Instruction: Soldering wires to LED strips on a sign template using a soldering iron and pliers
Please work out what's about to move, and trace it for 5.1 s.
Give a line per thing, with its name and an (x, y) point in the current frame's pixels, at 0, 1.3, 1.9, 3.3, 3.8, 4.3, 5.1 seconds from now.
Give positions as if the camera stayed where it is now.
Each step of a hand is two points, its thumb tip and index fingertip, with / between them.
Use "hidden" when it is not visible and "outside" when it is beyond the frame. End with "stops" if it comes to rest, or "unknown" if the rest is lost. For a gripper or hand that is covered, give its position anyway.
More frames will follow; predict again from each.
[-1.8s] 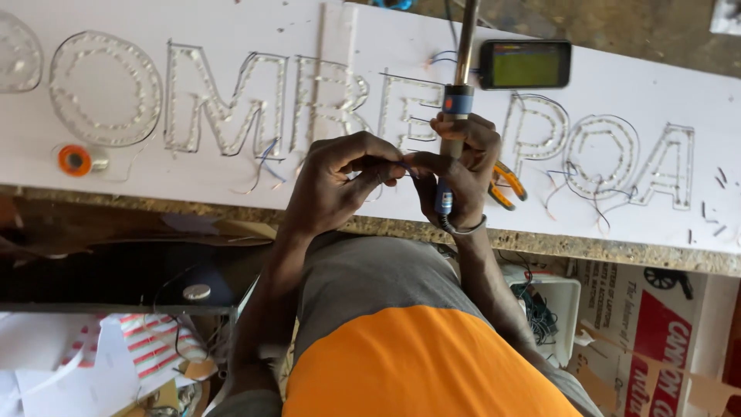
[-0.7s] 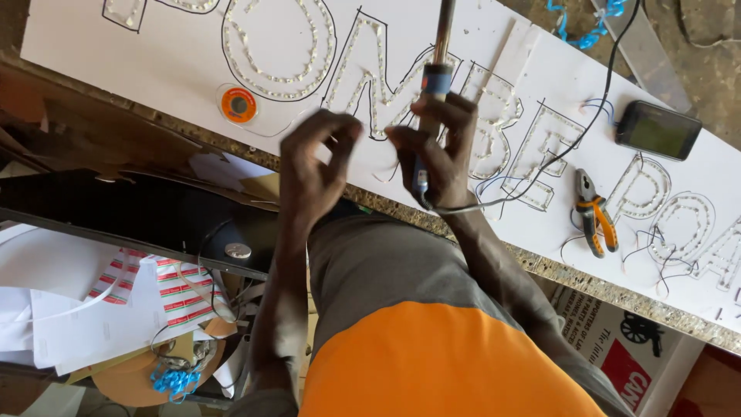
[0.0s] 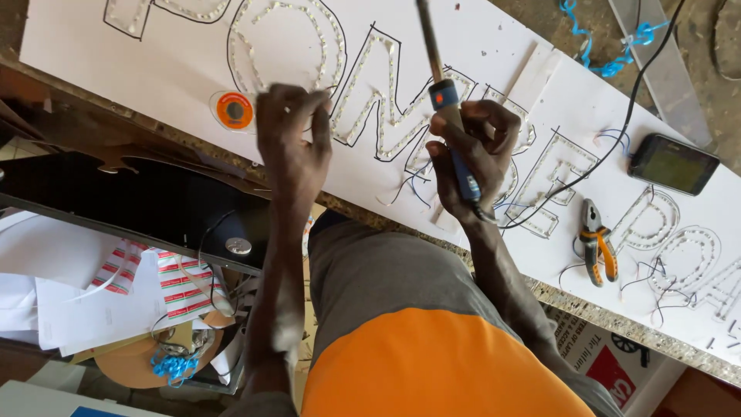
blue-handled soldering iron: (445, 98) (408, 117) (409, 118) (408, 117) (419, 113) (427, 113) (457, 124)
right hand: (436, 140)/(437, 122) (432, 124)/(427, 115) (432, 124)/(429, 115) (432, 122)/(428, 114) (446, 119)/(439, 111) (457, 120)/(451, 112) (490, 132)/(480, 123)

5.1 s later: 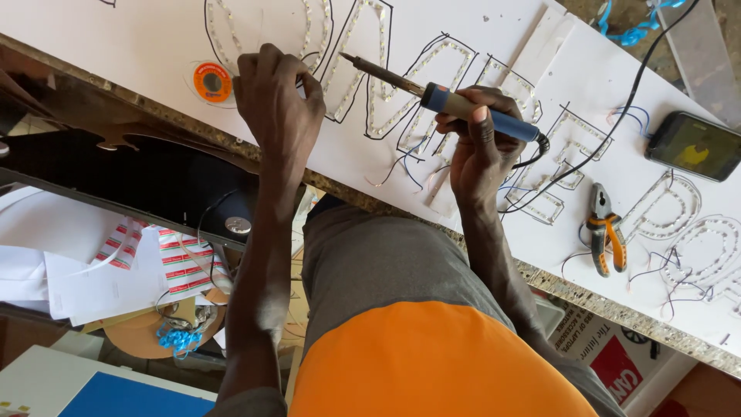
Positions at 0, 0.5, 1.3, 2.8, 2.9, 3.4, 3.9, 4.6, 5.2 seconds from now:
blue-handled soldering iron: (443, 101) (470, 104) (454, 95) (404, 85) (405, 85) (404, 84) (405, 84) (492, 33) (506, 48)
short black wire: (311, 54) (303, 71) stops
left hand: (299, 84)/(303, 79) (297, 58)/(294, 41) (307, 93)/(312, 97) (291, 84)/(302, 79) stops
right hand: (479, 109)/(470, 100) (509, 115)/(501, 105) (490, 102)/(480, 93) (436, 80)/(425, 80) (437, 81)/(427, 79) (435, 81)/(424, 79) (437, 80)/(427, 78) (544, 31)/(534, 27) (551, 52)/(543, 60)

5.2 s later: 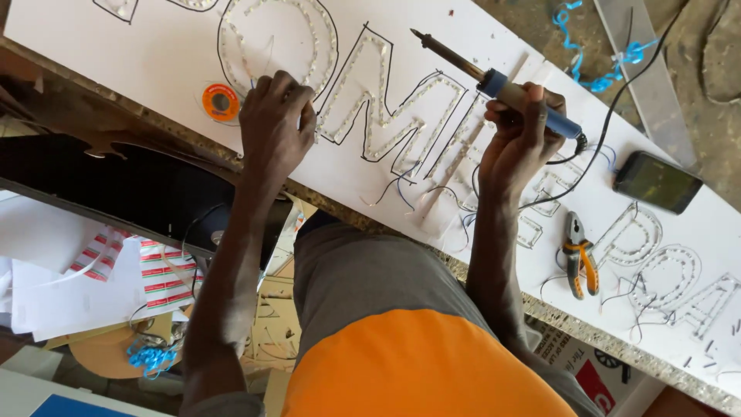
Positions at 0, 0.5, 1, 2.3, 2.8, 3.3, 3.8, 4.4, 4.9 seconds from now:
blue-handled soldering iron: (498, 86) (491, 104) (492, 121) (662, 313) (680, 278) (686, 280) (679, 285) stops
short blue wire: (603, 148) (603, 148) (603, 148) (603, 148) (616, 164) (668, 205) (666, 215) (620, 178) (580, 166)
short blue wire: (604, 151) (604, 151) (604, 151) (604, 151) (619, 168) (680, 212) (689, 216) (638, 186) (609, 165)
left hand: (299, 105)/(304, 103) (303, 105)/(306, 101) (304, 105)/(309, 102) (575, 228)/(591, 230) (595, 174)/(645, 163) (715, 219)/(685, 218) (721, 243)/(710, 232) (654, 202)/(654, 202) (625, 174)/(630, 177)
right hand: (538, 92)/(530, 98) (529, 106)/(518, 110) (534, 125)/(521, 126) (669, 340)/(667, 323) (694, 312)/(683, 285) (694, 311)/(691, 295) stops

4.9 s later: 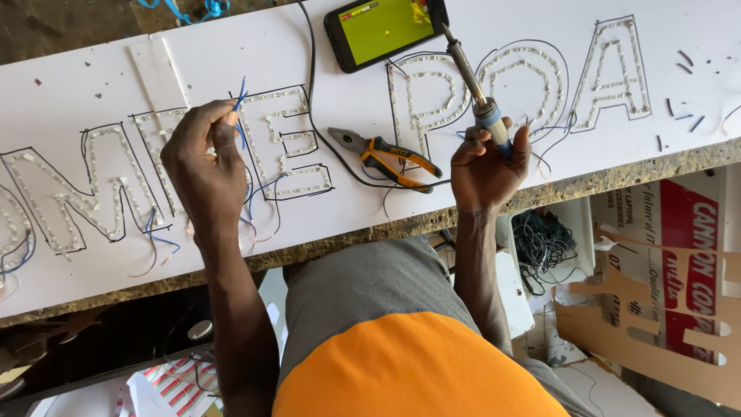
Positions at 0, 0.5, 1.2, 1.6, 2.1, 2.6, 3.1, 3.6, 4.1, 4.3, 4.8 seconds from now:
blue-handled soldering iron: (487, 115) (495, 110) (503, 111) (507, 108) (507, 106) (507, 108) (509, 108) (508, 111) (505, 107) (464, 123) (380, 140)
short blue wire: (241, 116) (242, 131) stops
short blue wire: (240, 101) (196, 100) (402, 105) (406, 97) (390, 141) (372, 142) (329, 152) (301, 157) (298, 173) (292, 192) (303, 208)
short black wire: (397, 71) (397, 71) (390, 67) (387, 66) (378, 93) hidden hidden hidden (339, 188) (344, 202) (362, 233)
left hand: (224, 111)/(235, 107) (189, 114)/(195, 112) (385, 103)/(403, 63) (384, 92)/(402, 69) (394, 126)/(401, 122) (371, 125)/(381, 128) (334, 122)/(345, 118) (315, 123)/(320, 116) (331, 144)/(336, 142) (337, 161)/(340, 154) (349, 190)/(354, 192)
right hand: (524, 132)/(506, 121) (529, 128)/(512, 118) (535, 134)/(515, 121) (538, 131)/(523, 118) (537, 129)/(522, 118) (537, 130)/(522, 119) (539, 130)/(523, 118) (541, 133)/(524, 121) (530, 168)/(526, 157) (460, 192)/(459, 186) (363, 212)/(372, 169)

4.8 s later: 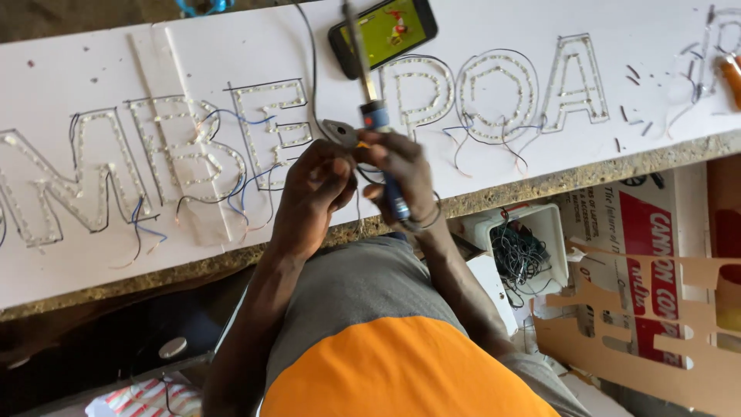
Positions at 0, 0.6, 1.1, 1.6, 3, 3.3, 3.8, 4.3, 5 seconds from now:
blue-handled soldering iron: (375, 117) (313, 124) (248, 109) (240, 108) (369, 94) (376, 81) (385, 95) (405, 109) (399, 101)
orange and black pliers: (353, 141) (353, 141) (353, 141) (362, 147) (433, 124) (417, 131) (428, 128) (432, 143) (430, 140)
short blue wire: (303, 172) (312, 190) hidden hidden (382, 180) (387, 168) (389, 175) (398, 188) (396, 181)
short black wire: (358, 208) hidden hidden hidden (402, 192) hidden hidden hidden hidden
left hand: (346, 163)/(350, 166) (329, 168)/(328, 170) (276, 149)/(278, 151) (273, 147)/(274, 150) (403, 141)/(405, 136) (408, 125)/(412, 119) (413, 134)/(417, 125) (422, 146)/(430, 137) (418, 138)/(431, 129)
right hand: (359, 188)/(368, 145) (337, 190)/(330, 154) (405, 167)/(398, 164) (367, 172)/(371, 125) (411, 161)/(401, 120) (398, 169)/(385, 128) (399, 150)/(411, 97) (402, 162)/(421, 114) (406, 161)/(411, 120)

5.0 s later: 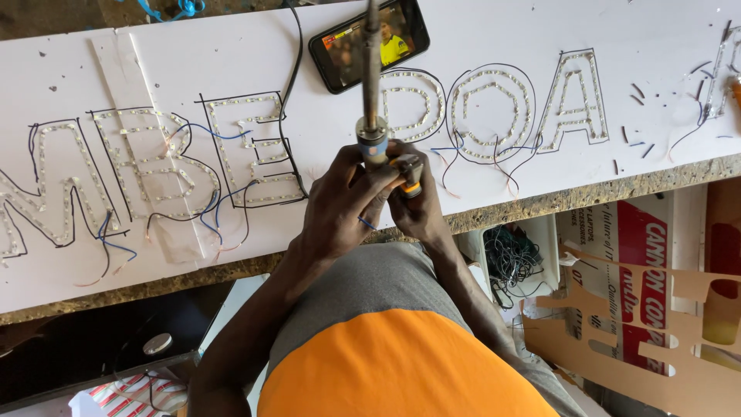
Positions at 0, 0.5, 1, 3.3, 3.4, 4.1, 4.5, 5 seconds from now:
blue-handled soldering iron: (372, 137) (332, 132) (245, 130) outside outside outside outside outside
orange and black pliers: (408, 173) (390, 168) (382, 149) (297, 198) stops
short blue wire: (366, 222) (340, 217) (268, 207) hidden hidden outside stops
left hand: (392, 176)/(405, 169) (369, 174)/(374, 169) (292, 168)/(295, 166) outside unknown
right hand: (387, 185)/(392, 146) (372, 177)/(374, 148) (387, 163)/(381, 138) outside outside outside outside outside

